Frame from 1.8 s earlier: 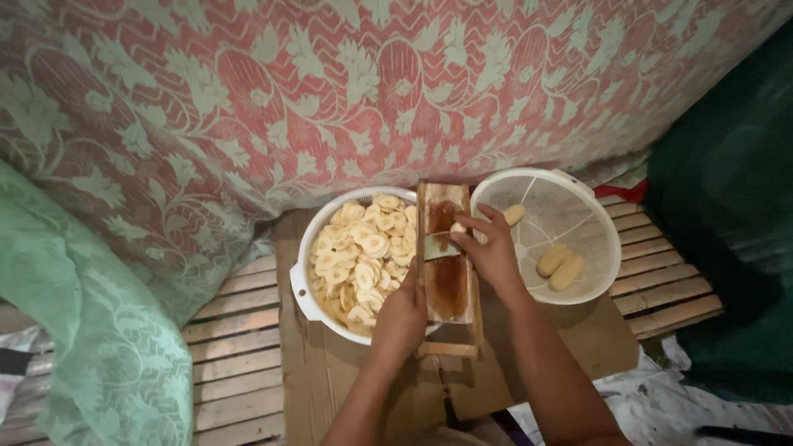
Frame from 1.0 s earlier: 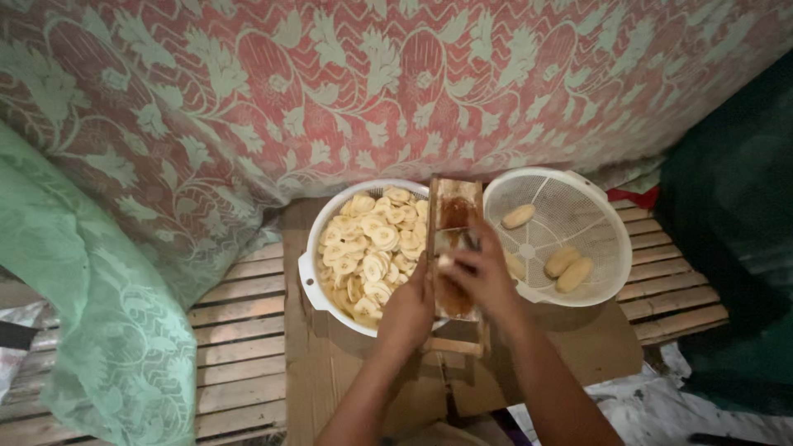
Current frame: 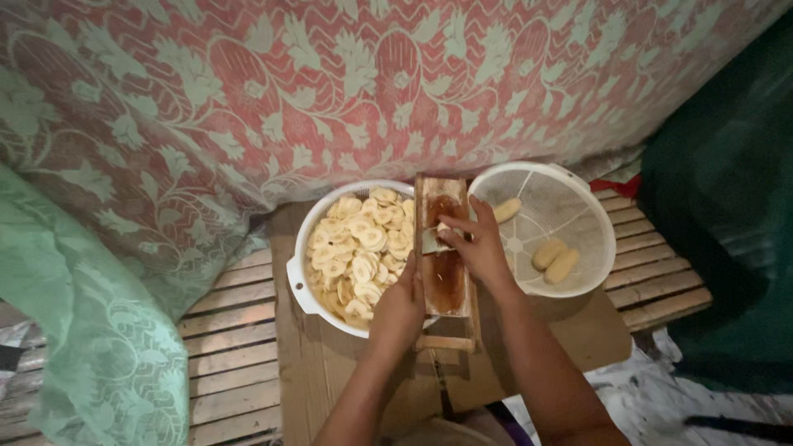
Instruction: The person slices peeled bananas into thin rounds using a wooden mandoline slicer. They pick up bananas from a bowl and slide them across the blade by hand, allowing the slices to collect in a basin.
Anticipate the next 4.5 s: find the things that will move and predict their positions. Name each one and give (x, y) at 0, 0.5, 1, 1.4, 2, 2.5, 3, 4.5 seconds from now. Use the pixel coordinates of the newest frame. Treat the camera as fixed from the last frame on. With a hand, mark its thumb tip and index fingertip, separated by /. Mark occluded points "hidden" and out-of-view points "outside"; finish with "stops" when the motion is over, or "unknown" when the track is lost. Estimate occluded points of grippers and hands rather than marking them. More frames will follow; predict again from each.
small peeled banana stub: (444, 229) (447, 241) (440, 235) (437, 235) (428, 258) (440, 261) (446, 234) (428, 240)
right hand: (443, 236)/(444, 218) (456, 246)/(460, 234) (454, 258)/(455, 252) (429, 229)/(426, 209) (429, 266)/(427, 249) (441, 271)/(440, 252) (445, 241)/(447, 225) (429, 250)/(430, 233)

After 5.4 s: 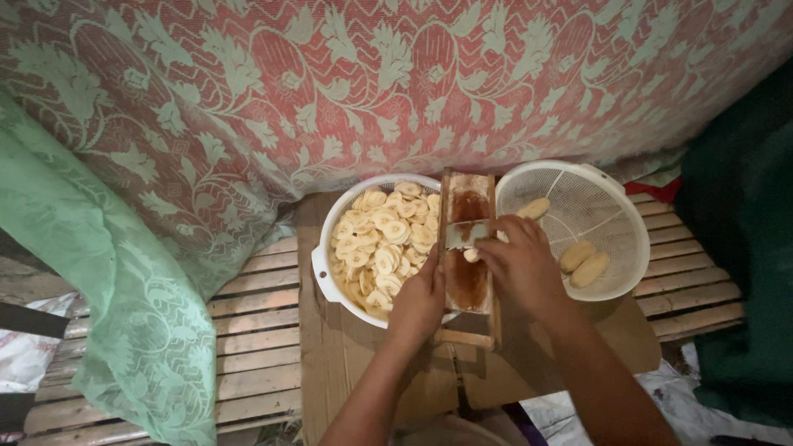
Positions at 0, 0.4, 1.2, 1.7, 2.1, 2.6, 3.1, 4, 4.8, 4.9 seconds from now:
small peeled banana stub: (471, 255) (465, 262) (465, 262) (465, 262) (465, 265) (467, 254) (470, 227) (473, 252) stops
right hand: (484, 259)/(481, 247) (474, 254)/(471, 242) (476, 247)/(472, 238) (447, 248)/(451, 237) (472, 276)/(467, 259) (464, 262)/(469, 245) (471, 231)/(474, 220) (473, 258)/(476, 244) (475, 251)/(477, 239) (473, 249)/(476, 237)

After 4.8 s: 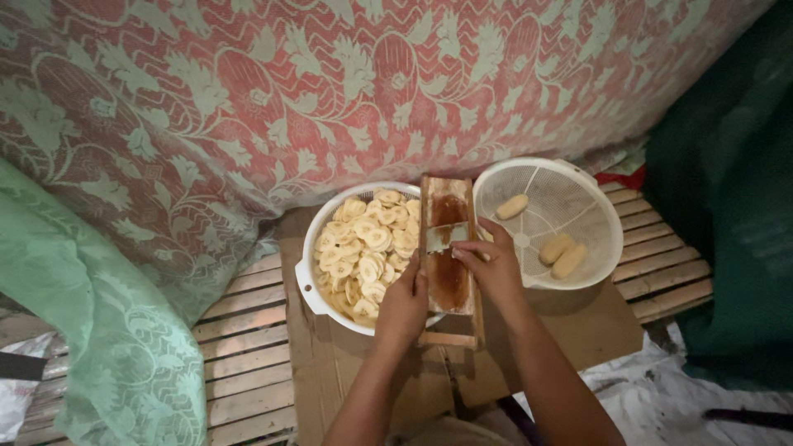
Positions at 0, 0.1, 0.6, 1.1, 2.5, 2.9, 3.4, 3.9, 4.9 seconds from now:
whole peeled banana: (569, 260) (569, 260) (569, 260) (569, 260) (478, 273) (475, 231) (465, 219) (464, 208) (454, 200)
left hand: (421, 277)/(415, 257) (423, 275)/(417, 253) (419, 276)/(413, 252) (418, 273)/(403, 246) (427, 277)/(413, 252) stops
right hand: (457, 255)/(459, 243) (455, 253)/(458, 241) (457, 195)/(456, 193) (531, 228)/(524, 219) (465, 280)/(483, 255) (460, 235)/(477, 222) (455, 223)/(470, 207) (451, 212)/(467, 201) (443, 202)/(461, 181)

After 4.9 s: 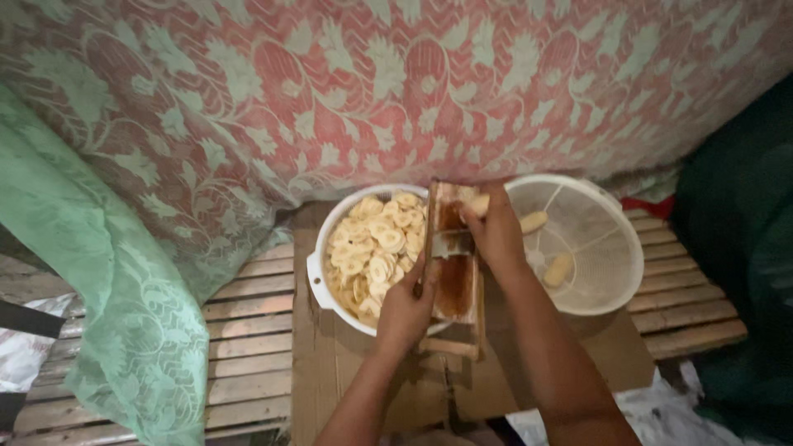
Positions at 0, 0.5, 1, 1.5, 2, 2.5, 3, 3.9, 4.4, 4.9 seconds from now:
whole peeled banana: (475, 204) (472, 203) (474, 212) (463, 230) (465, 265) (471, 283) (473, 292) (473, 214) (452, 210) (461, 201)
right hand: (463, 206)/(483, 187) (462, 212)/(476, 202) (461, 213)/(480, 202) (452, 233)/(467, 218) (460, 276)/(473, 253) (459, 290)/(479, 269) (459, 294)/(476, 273) (459, 213)/(476, 196) (441, 216)/(456, 197) (450, 208)/(464, 193)

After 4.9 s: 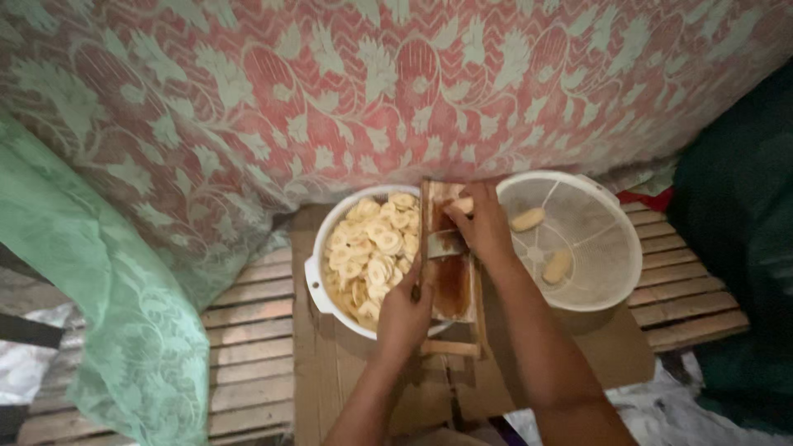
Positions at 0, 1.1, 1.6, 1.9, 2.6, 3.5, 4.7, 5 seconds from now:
wooden mandoline slicer: (450, 265) (378, 242) (374, 254) (370, 251) (424, 262) (436, 264) stops
whole peeled banana: (461, 206) (407, 334) (431, 305) (410, 324) (504, 251) (453, 286) (443, 280) (447, 232)
white basin of banana slices: (387, 263) (403, 266) (399, 260) (399, 265) (397, 256) stops
left hand: (428, 286)/(415, 257) (349, 257)/(369, 233) (338, 261)/(354, 239) (333, 263)/(348, 240) (398, 283)/(392, 259) (416, 287)/(405, 257) (415, 281)/(401, 253) (412, 281)/(400, 254)
right hand: (450, 213)/(464, 198) (397, 343)/(411, 320) (431, 316)/(440, 291) (400, 329)/(418, 310) (499, 255)/(507, 239) (450, 299)/(457, 275) (440, 294)/(450, 257) (445, 243)/(447, 217)

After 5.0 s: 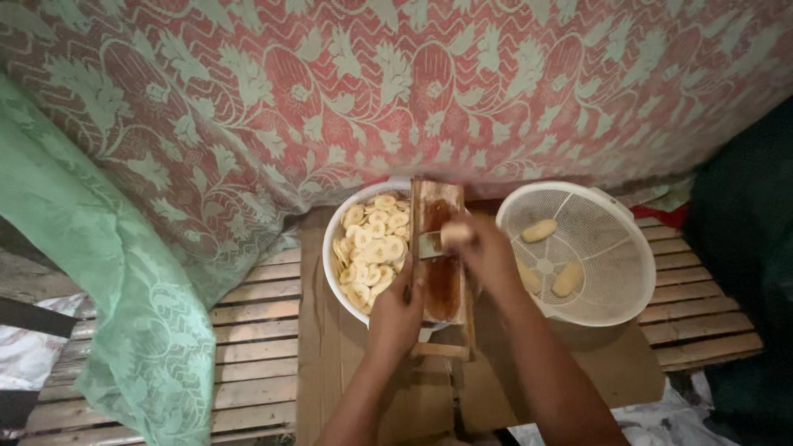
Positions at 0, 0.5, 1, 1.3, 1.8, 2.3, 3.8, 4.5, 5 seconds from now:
whole peeled banana: (456, 233) (455, 225) (448, 216) (446, 290) (445, 299) (451, 300) (452, 233) (445, 214) (443, 203)
right hand: (454, 243)/(456, 218) (450, 230)/(456, 209) (445, 220)/(450, 200) (449, 306)/(445, 280) (446, 305)/(443, 279) (456, 308)/(451, 283) (451, 238)/(460, 221) (449, 218)/(447, 199) (446, 206)/(446, 192)

